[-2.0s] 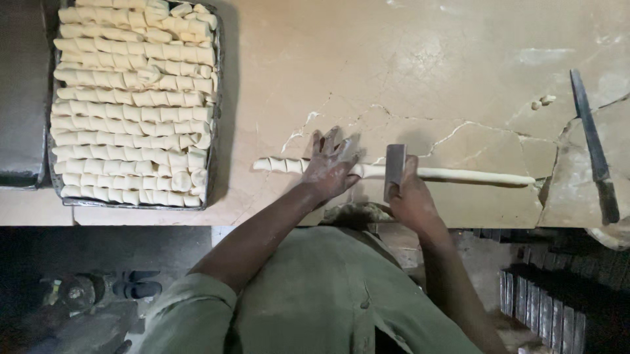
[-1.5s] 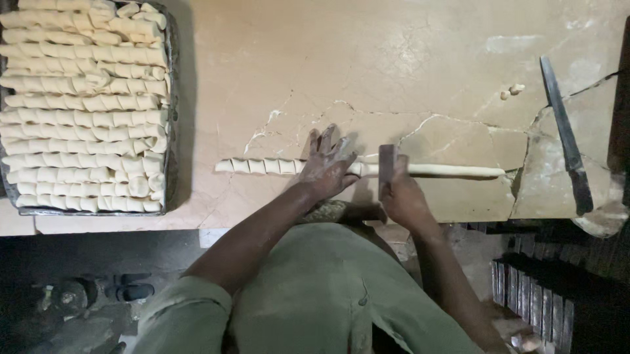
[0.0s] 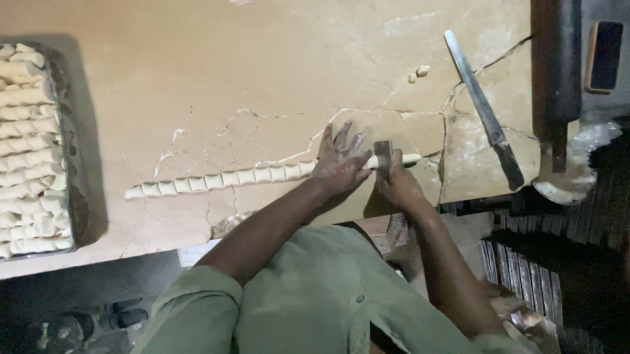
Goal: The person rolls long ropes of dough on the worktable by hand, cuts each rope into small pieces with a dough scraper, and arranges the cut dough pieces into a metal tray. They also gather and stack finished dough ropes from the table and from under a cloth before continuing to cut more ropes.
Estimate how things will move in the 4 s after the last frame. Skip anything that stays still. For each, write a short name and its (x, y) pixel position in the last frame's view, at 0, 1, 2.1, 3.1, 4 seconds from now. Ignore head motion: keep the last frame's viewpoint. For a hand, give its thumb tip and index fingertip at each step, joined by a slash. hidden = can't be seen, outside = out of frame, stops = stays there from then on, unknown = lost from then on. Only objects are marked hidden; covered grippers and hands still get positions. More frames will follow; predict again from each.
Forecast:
metal dough scraper: (383, 158) (432, 127) (436, 122) (436, 122) hidden
segmented dough rope: (276, 174) (280, 174) (295, 177) (260, 177) (170, 198)
left hand: (366, 174)/(365, 155) (425, 157)/(416, 149) (374, 66)/(378, 53) (194, 195)/(183, 166) (46, 229)/(7, 199)
right hand: (385, 178)/(402, 155) (441, 141)/(449, 148) (383, 57)/(380, 54) (243, 195)/(234, 165) (69, 242)/(45, 206)

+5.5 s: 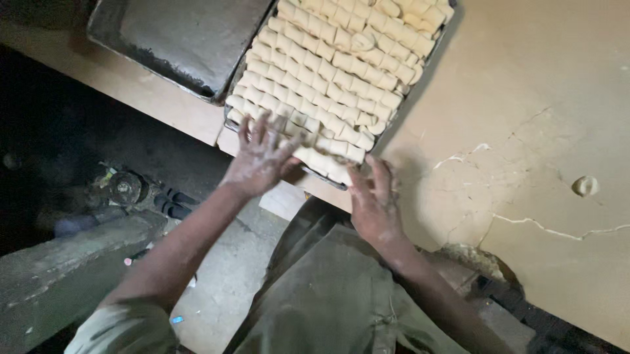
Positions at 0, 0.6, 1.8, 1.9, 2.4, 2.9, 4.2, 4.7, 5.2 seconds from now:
empty metal tray: (177, 34) (177, 34) (249, 7) (254, 8) outside stops
left hand: (302, 163)/(310, 131) (293, 151)/(292, 113) outside outside outside outside outside outside outside
right hand: (349, 193)/(351, 165) (329, 190)/(349, 155) (214, 107)/(229, 92) (214, 111)/(233, 100) (96, 12)/(103, 3) outside outside outside outside

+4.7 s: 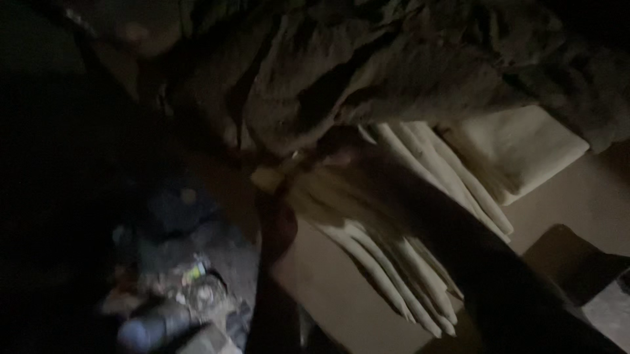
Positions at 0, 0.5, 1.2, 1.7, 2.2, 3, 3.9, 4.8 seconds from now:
bundle of dough ropes: (364, 236) (354, 251) hidden hidden hidden outside outside outside
bundle of dough ropes: (443, 172) (443, 172) (443, 172) (443, 172) (443, 172) (443, 172) (443, 172) (415, 181)
left hand: (280, 188)/(267, 177) (344, 227)/(321, 202) unknown
right hand: (309, 168)/(309, 132) (318, 207)/(326, 153) unknown

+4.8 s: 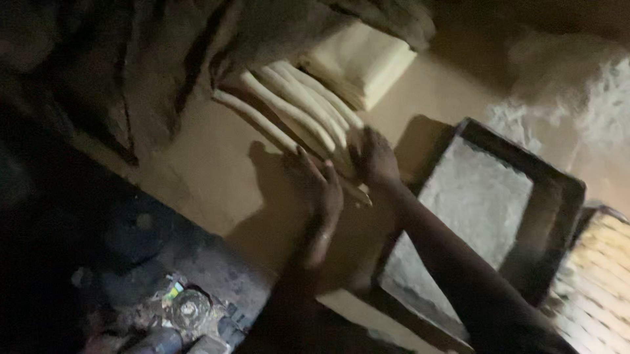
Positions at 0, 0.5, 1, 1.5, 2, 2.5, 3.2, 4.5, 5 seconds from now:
metal tray full of dough pieces: (596, 290) (596, 290) (596, 290) (596, 290) (596, 290) (596, 290) (596, 290) (596, 290) (561, 305)
bundle of dough ropes: (300, 113) (284, 130) (292, 160) (291, 157) (288, 175) outside outside outside outside
left hand: (332, 160)/(299, 145) (319, 193)/(293, 172) (259, 143)/(232, 130) (252, 148)/(249, 124) (246, 130)/(250, 118) (629, 314)/(579, 181) unknown
right hand: (356, 140)/(371, 119) (321, 199)/(328, 163) (300, 103)/(307, 90) (280, 107)/(283, 79) (244, 118)/(244, 97) outside outside outside outside

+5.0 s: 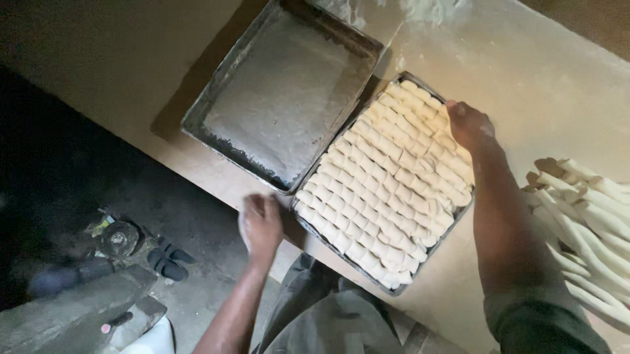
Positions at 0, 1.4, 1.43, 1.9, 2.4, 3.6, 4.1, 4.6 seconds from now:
metal tray full of dough pieces: (389, 184) (207, 121) (200, 115) (147, 49) (136, 46) hidden hidden hidden
empty metal tray: (283, 93) (283, 93) (283, 93) (283, 93) (283, 93) (374, 45) (345, 115) (364, 152)
brown burlap cloth: outside outside outside outside outside (175, 12) stops
left hand: (271, 197)/(262, 197) (87, 113)/(88, 129) (80, 86)/(74, 94) outside outside (232, 100)/(222, 84) (371, 213)/(372, 182) (375, 240)/(378, 212)
right hand: (443, 95)/(448, 104) (275, 170)/(283, 165) (271, 165)/(280, 160) (210, 100)/(234, 96) (196, 78)/(203, 64) (371, 152)/(389, 121) (378, 284)/(389, 272) outside

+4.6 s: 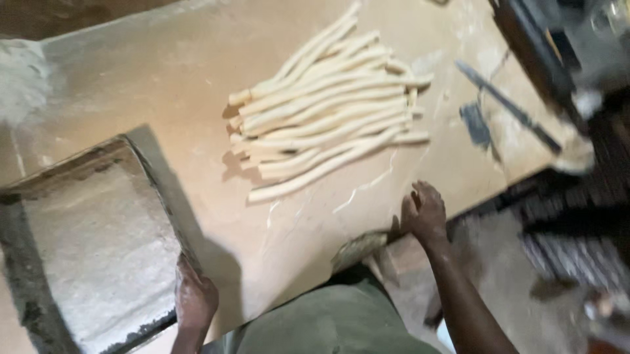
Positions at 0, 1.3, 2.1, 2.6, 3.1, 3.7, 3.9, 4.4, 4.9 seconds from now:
empty metal tray: (93, 251) (158, 273) (170, 246) stops
smooth single dough rope: (330, 164) (330, 164) (330, 164) (330, 164) (330, 164) (330, 164) (335, 168) (350, 190) (375, 211)
left hand: (203, 281)/(185, 259) (255, 281)/(239, 282) (140, 207)/(119, 202) unknown
right hand: (404, 196)/(413, 183) (383, 176)/(394, 153) (386, 176)/(399, 161) unknown

